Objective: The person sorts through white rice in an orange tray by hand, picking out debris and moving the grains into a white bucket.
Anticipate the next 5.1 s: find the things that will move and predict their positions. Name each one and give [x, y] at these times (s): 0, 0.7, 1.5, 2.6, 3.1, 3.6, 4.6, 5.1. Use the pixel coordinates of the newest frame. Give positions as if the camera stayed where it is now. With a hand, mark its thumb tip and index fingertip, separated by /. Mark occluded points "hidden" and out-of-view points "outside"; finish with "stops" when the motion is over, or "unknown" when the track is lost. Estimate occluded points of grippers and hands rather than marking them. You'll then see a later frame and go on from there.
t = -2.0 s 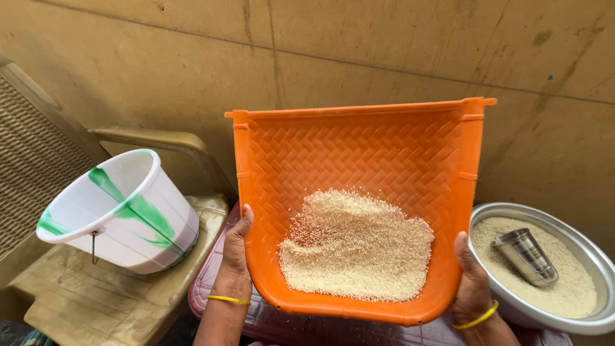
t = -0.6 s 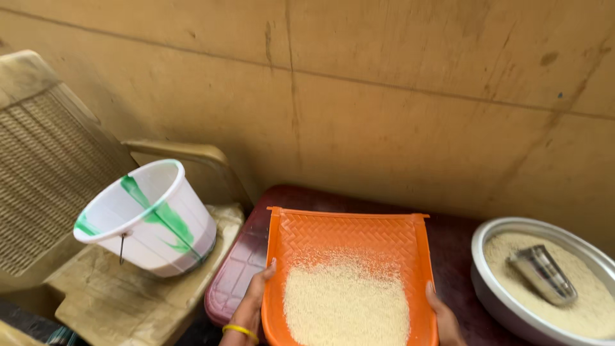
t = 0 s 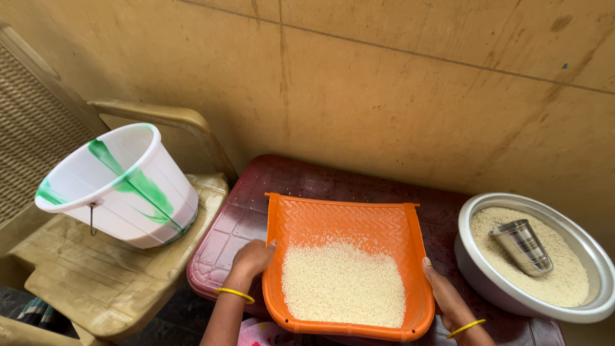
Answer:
left hand: [275, 243]/[269, 252] [307, 226]/[311, 220] [306, 227]/[307, 223] [338, 269]/[333, 267] [315, 252]/[318, 235] stops
right hand: [427, 261]/[412, 267] [416, 247]/[405, 240] [335, 309]/[322, 304] [373, 278]/[356, 271] [407, 274]/[396, 261] [377, 274]/[386, 247] [335, 296]/[337, 265] [355, 275]/[362, 247]

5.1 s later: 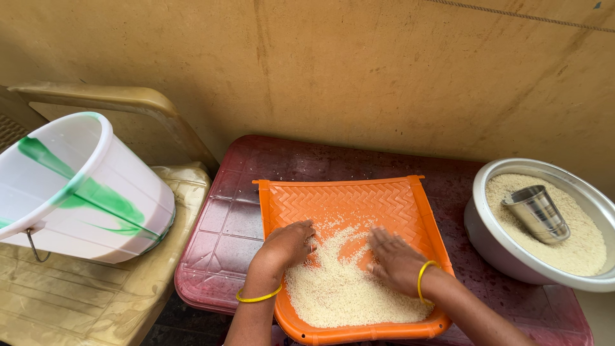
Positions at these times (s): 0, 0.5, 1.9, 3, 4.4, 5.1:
left hand: [311, 249]/[311, 230] [311, 249]/[312, 230] [311, 246]/[309, 225] [305, 246]/[317, 232] [300, 243]/[315, 226] [299, 241]/[314, 226]
right hand: [363, 269]/[367, 235] [359, 258]/[358, 220] [342, 256]/[339, 220] [386, 227]/[361, 199] [364, 227]/[330, 218] [372, 223]/[338, 217]

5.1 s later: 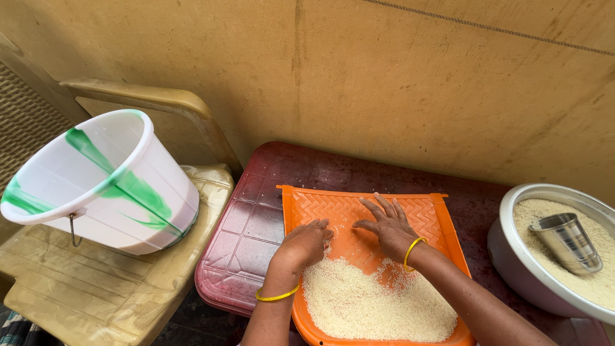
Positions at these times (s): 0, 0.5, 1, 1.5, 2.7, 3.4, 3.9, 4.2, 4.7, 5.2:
left hand: [316, 247]/[331, 234] [314, 247]/[332, 233] [314, 248]/[331, 232] [316, 249]/[332, 232] [313, 246]/[331, 231] [301, 233]/[317, 216] [294, 233]/[313, 198] [296, 229]/[315, 209] [306, 233]/[314, 227] [310, 235]/[316, 231]
right hand: [390, 235]/[356, 227] [431, 224]/[395, 216] [440, 229]/[407, 214] [437, 246]/[410, 248] [444, 195]/[434, 180] [340, 279]/[342, 240] [317, 269]/[315, 228] [360, 319]/[345, 322] [455, 268]/[440, 278] [348, 274]/[344, 271]

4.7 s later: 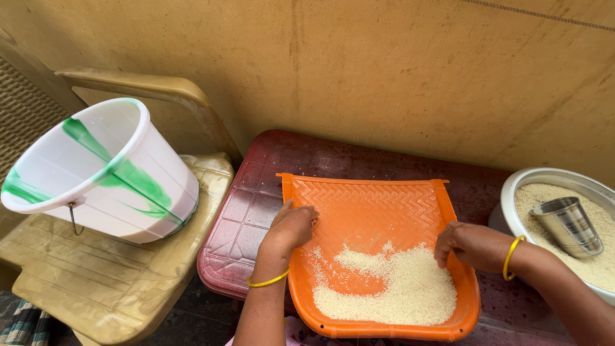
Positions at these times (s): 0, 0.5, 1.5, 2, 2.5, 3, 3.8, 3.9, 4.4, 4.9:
left hand: [307, 222]/[315, 216] [311, 224]/[317, 220] [337, 266]/[326, 255] [314, 239]/[319, 232] [296, 227]/[314, 215] [286, 227]/[304, 196] [288, 222]/[303, 201] stops
right hand: [456, 255]/[442, 265] [349, 262]/[346, 259] [416, 229]/[396, 216] [380, 256]/[362, 256] [398, 277]/[378, 291] [334, 212]/[324, 204] [378, 252]/[357, 252] [364, 251]/[349, 247] [357, 270]/[340, 279] [439, 264]/[413, 270]

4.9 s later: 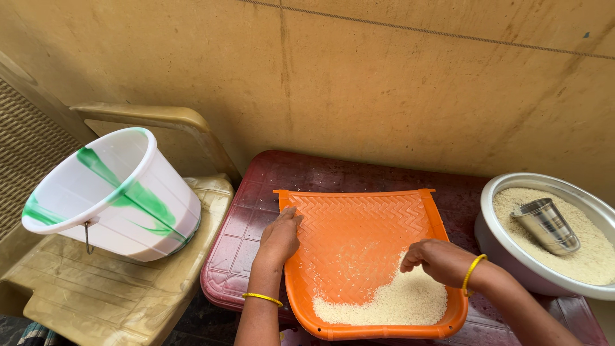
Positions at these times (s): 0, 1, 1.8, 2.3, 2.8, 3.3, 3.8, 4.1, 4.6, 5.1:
left hand: [287, 234]/[301, 215] [327, 265]/[338, 249] [320, 297]/[323, 291] [308, 280]/[316, 274] [315, 283]/[320, 273] [339, 245]/[347, 222] [321, 222]/[333, 208] [301, 197]/[315, 164] [322, 233]/[345, 217] [309, 190]/[317, 168]
right hand: [430, 264]/[406, 271] [393, 273]/[362, 265] [432, 253]/[447, 233] [438, 264]/[440, 253] [439, 270]/[440, 254] [429, 264]/[426, 242] stops

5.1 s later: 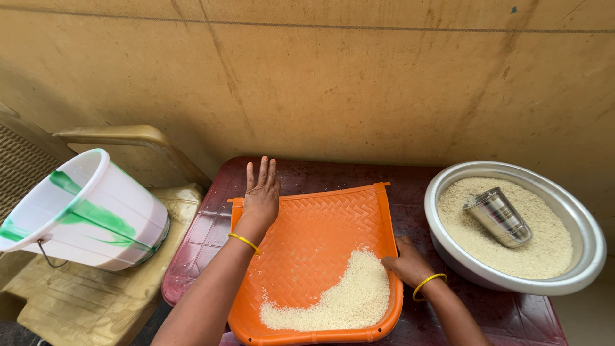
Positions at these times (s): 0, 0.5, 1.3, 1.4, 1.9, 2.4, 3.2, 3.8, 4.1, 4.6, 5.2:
orange plastic winnowing tray with rice: [314, 263] [310, 266] [303, 247] [300, 238] [329, 232] [325, 239] [317, 248] stops
left hand: [268, 197]/[276, 175] [360, 244]/[360, 214] [226, 245]/[236, 244] [220, 247]/[231, 242] [250, 198]/[259, 185] [249, 223]/[263, 222] [259, 221]/[251, 199] [262, 241]/[272, 212] [273, 241]/[273, 208] [264, 241]/[274, 220] [267, 242]/[276, 223]
right hand: [384, 264]/[385, 243] [385, 266]/[384, 249] [393, 248]/[388, 235] [401, 250]/[385, 233] [421, 240]/[393, 233] [412, 236]/[388, 234] [378, 245]/[384, 227] [344, 171]/[342, 169] [298, 230]/[291, 234] [344, 200]/[343, 217] [369, 203]/[372, 199]

